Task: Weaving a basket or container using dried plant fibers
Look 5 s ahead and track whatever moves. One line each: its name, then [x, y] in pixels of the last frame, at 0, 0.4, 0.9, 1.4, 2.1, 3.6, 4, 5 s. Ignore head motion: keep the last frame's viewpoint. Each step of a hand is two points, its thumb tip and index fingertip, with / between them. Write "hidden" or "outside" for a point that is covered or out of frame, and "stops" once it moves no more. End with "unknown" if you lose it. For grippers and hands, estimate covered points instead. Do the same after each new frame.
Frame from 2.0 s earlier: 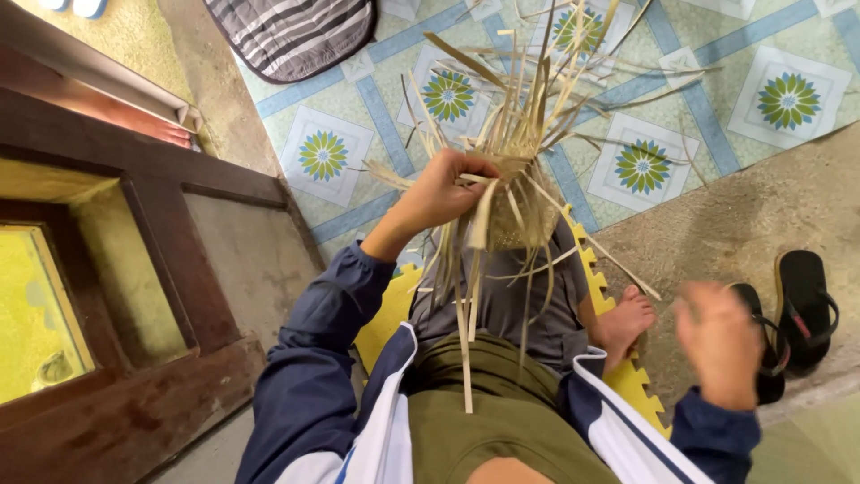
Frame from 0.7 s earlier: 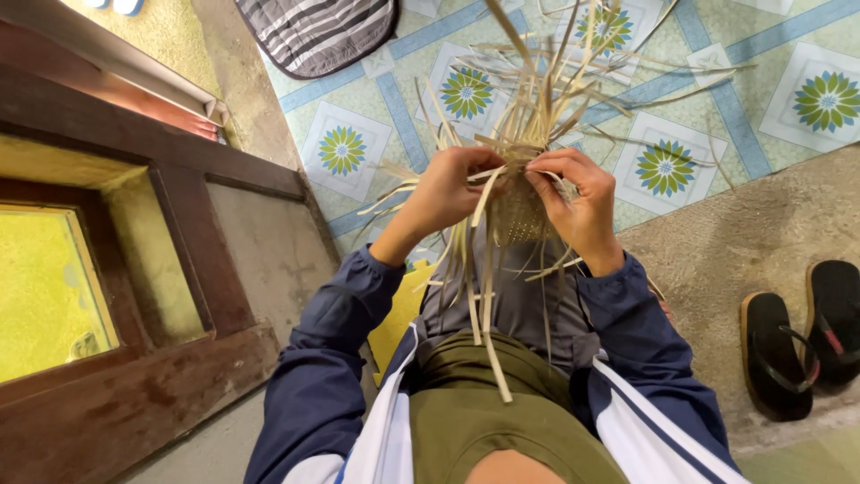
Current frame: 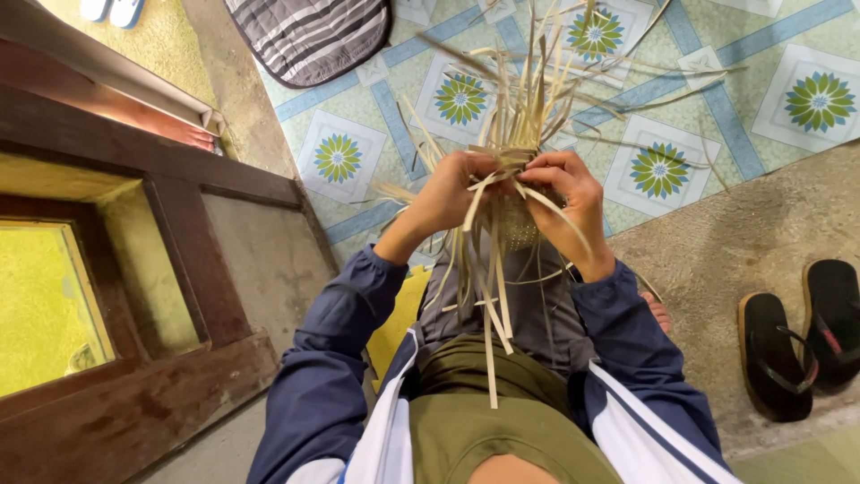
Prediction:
right hand: [522, 184]/[521, 179] [517, 192]/[512, 198] [521, 187]/[518, 184] [523, 179]/[522, 178] [524, 180]/[522, 175] [522, 181]/[522, 176] [522, 180]/[526, 177] [519, 192]/[518, 197]

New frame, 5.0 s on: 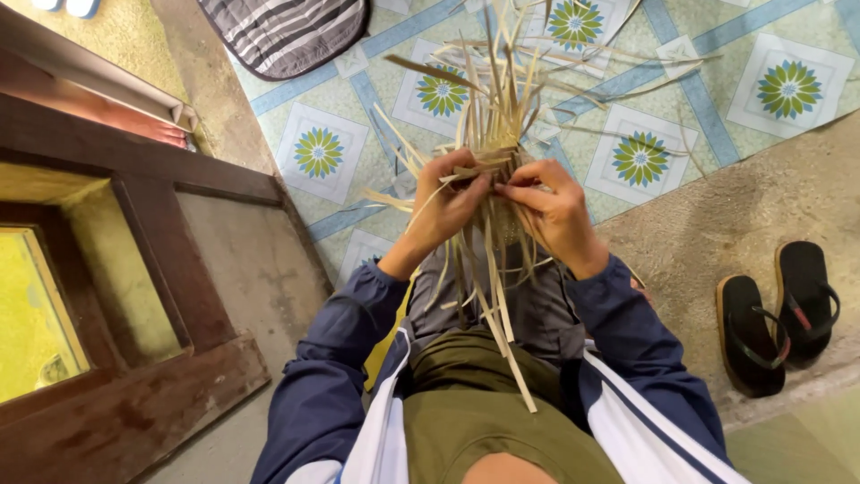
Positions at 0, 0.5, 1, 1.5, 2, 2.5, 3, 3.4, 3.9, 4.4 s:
partly woven straw basket with loose strips: [497, 195] [515, 215] [517, 214] [521, 214] [524, 215] [523, 221] stops
left hand: [492, 175]/[488, 172] [509, 195]/[505, 179] [506, 209]/[510, 193] [513, 207]/[520, 192] [515, 200]/[521, 194] [514, 206]/[513, 204] [518, 205]/[516, 196] [513, 201]/[511, 195] [525, 197]/[524, 191] [520, 204]/[523, 196]
right hand: [502, 187]/[501, 192] [542, 187]/[534, 169] [524, 191]/[521, 180] [525, 197]/[533, 181] [518, 212]/[522, 188] [524, 202]/[525, 196] [530, 206]/[528, 190] [536, 202]/[531, 184] [530, 203]/[532, 185] [523, 215]/[527, 185]

